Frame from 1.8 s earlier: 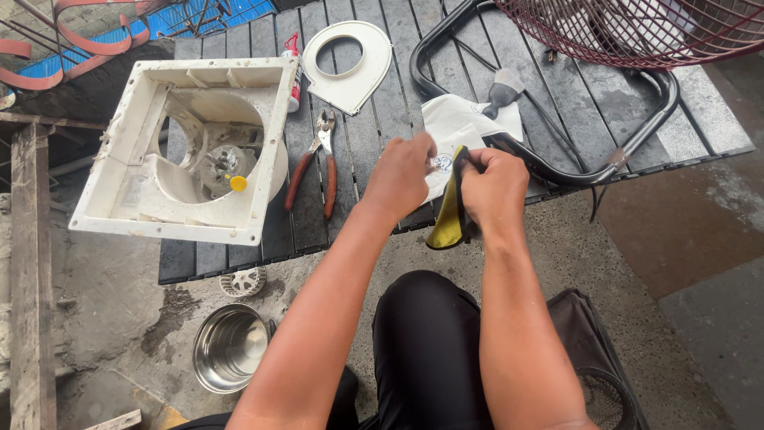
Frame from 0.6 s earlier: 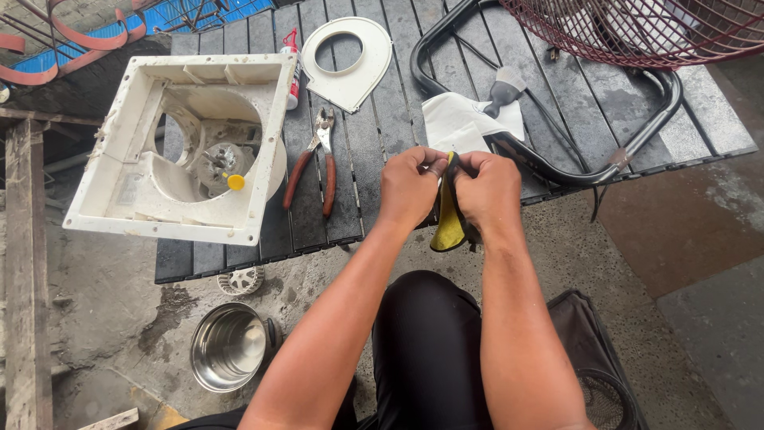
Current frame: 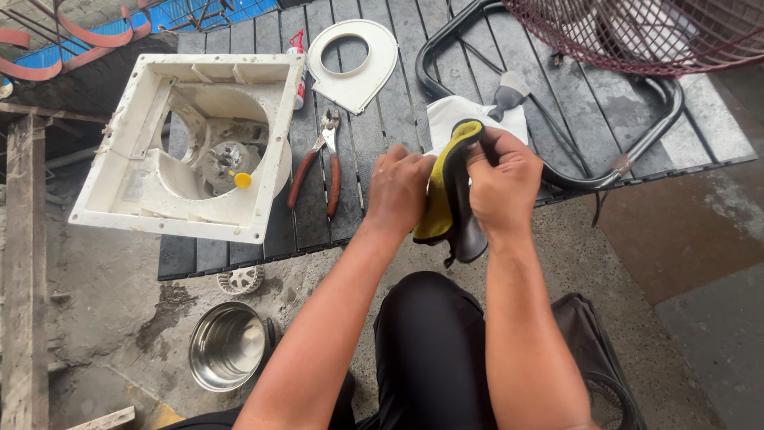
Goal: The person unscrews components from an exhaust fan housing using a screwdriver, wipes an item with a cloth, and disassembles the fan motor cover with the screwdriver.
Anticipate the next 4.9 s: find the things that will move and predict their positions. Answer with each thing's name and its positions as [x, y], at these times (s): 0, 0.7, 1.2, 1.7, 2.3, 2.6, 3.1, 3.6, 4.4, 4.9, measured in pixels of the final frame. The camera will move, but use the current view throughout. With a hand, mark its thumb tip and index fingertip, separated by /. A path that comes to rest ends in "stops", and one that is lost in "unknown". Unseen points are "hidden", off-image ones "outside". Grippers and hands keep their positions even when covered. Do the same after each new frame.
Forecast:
white exhaust fan housing: [196, 143] [196, 143] [196, 143] [196, 143] [203, 152] [209, 150] [124, 135] outside [15, 180] outside
yellow and black screwdriver: [235, 174] [235, 174] [235, 174] [285, 145] [341, 111] [310, 144] [292, 131] [259, 149] [130, 175] [51, 134]
yellow and gray cloth: [451, 193] [425, 56] [354, 96] [358, 106] stops
left hand: [424, 173]/[438, 168] [404, 133]/[356, 56] [109, 256]/[98, 244] [147, 271]/[136, 242] [207, 217]/[209, 194] [197, 212]/[203, 194] [122, 197]/[110, 189] outside [7, 238]/[3, 241] outside
right hand: [468, 141]/[465, 134] [436, 8]/outside [315, 42]/[328, 13] [213, 186]/[226, 180] [304, 124]/[310, 137] [260, 160]/[269, 160] [250, 136]/[251, 143] [216, 162]/[217, 171] [49, 160]/[84, 161] outside/[12, 146]

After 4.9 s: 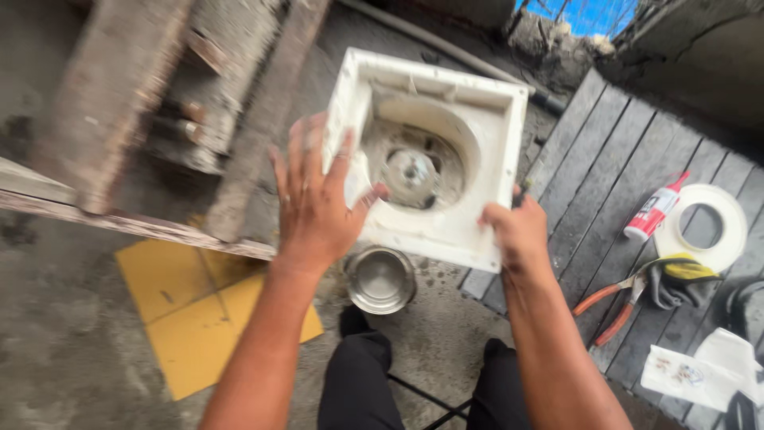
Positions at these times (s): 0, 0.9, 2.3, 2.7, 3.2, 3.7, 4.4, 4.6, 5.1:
white exhaust fan housing: [420, 158] outside [378, 57] [393, 89] [381, 122] [385, 133] [374, 131] [373, 127] [377, 117]
yellow and black screwdriver: [521, 193] outside hidden [380, 134] [383, 146] [384, 159] [351, 118] [366, 126] [386, 164]
left hand: [393, 203]/[366, 137] outside outside [372, 49]/[385, 39] [334, 122]/[362, 104] [338, 145]/[365, 141] [368, 119]/[378, 116] [364, 110]/[374, 106] [361, 95]/[372, 92]
right hand: [486, 212]/[493, 186] [540, 29]/outside [389, 113]/[393, 113] [363, 128]/[390, 123] [369, 142]/[390, 138] [374, 155]/[390, 156] [348, 123]/[364, 121] [363, 133]/[368, 129] [384, 163]/[394, 165]

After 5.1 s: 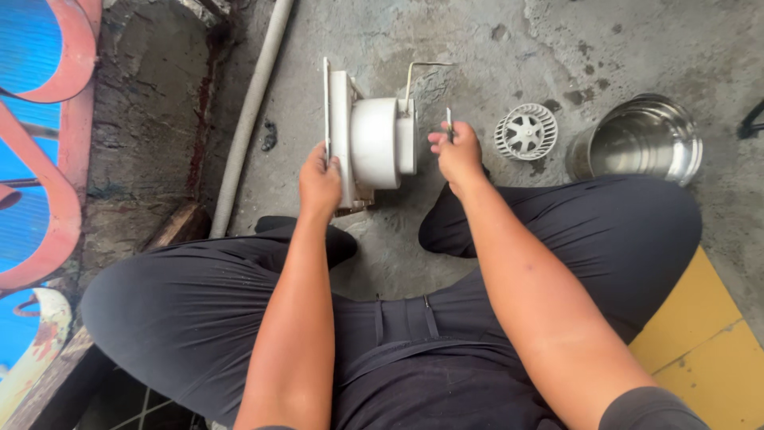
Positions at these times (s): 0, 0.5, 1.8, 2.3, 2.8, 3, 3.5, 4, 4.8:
yellow and black screwdriver: [450, 129] [440, 142] [400, 94] [382, 89] [366, 84] [367, 82] [364, 83] hidden hidden
left hand: [337, 161]/[329, 143] [308, 160]/[308, 143] [317, 129]/[326, 116] unknown
right hand: [440, 136]/[442, 120] [434, 137]/[437, 125] [413, 104]/[401, 92] unknown

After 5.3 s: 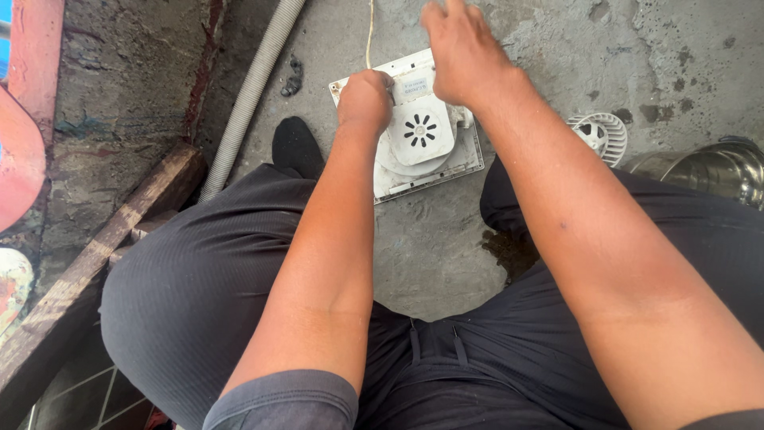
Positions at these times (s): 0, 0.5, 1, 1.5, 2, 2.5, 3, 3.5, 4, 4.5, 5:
yellow and black screwdriver: hidden hidden hidden [460, 47] [453, 51] [445, 56] [438, 59] [441, 53] hidden hidden hidden
left hand: [382, 96]/[391, 83] [382, 96]/[391, 92] [407, 90]/[418, 58] [418, 78]/[443, 55] [416, 78]/[432, 68] [413, 82]/[435, 60] [427, 76]/[434, 53] [429, 66]/[434, 64] [430, 59]/[433, 58] [429, 56]/[432, 57] [422, 62]/[427, 60]
right hand: [440, 64]/[431, 17] [454, 61]/[427, 32] [450, 48]/[442, 15] [458, 49]/[464, 20] [439, 53]/[451, 21] [446, 64]/[435, 28] [451, 58]/[441, 29] [453, 47]/[439, 19] [444, 51]/[439, 39] [445, 37]/[452, 39] [452, 38]/[454, 26]

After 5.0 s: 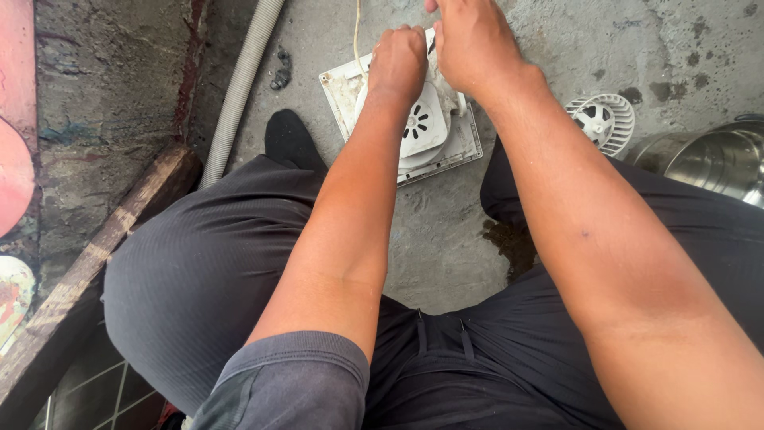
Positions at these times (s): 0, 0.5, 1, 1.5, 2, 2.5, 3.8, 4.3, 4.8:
left hand: [412, 48]/[417, 45] [358, 90]/[354, 72] [356, 109]/[369, 63] [358, 121]/[376, 67] [356, 121]/[375, 69] [360, 121]/[373, 68] [369, 70]/[377, 67] [371, 70]/[379, 67] [372, 61]/[378, 66]
right hand: [438, 22]/[439, 9] [403, 32]/[419, 26] [366, 65]/[370, 53] [370, 62]/[376, 51] [366, 60]/[372, 48] [369, 64]/[386, 56] [380, 61]/[363, 31] [377, 58]/[369, 32] [386, 61]/[389, 18]

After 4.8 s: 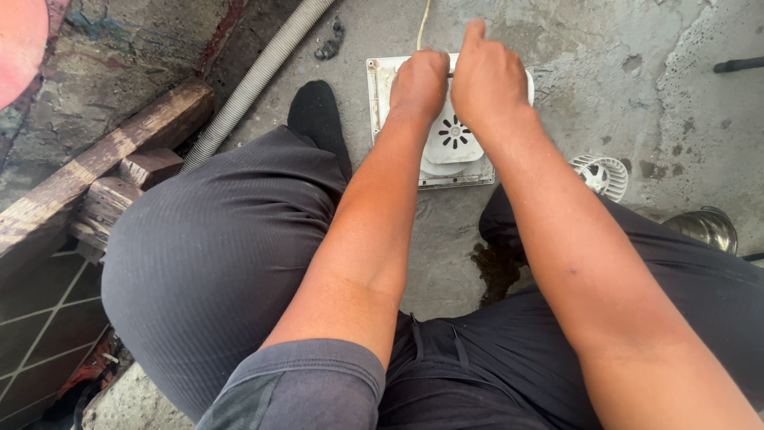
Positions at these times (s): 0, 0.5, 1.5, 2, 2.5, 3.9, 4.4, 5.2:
yellow and black screwdriver: hidden hidden hidden [461, 64] [539, 45] hidden hidden hidden
left hand: [438, 63]/[439, 69] [437, 67]/[438, 71] [443, 64]/[444, 71] [435, 75]/[442, 72] [453, 31]/[455, 23] outside [585, 55]/[600, 36] [450, 132]/[444, 64]
right hand: [463, 67]/[479, 29] [458, 53]/[476, 14] [461, 66]/[466, 31] [472, 63]/[459, 36] [565, 4]/outside unknown

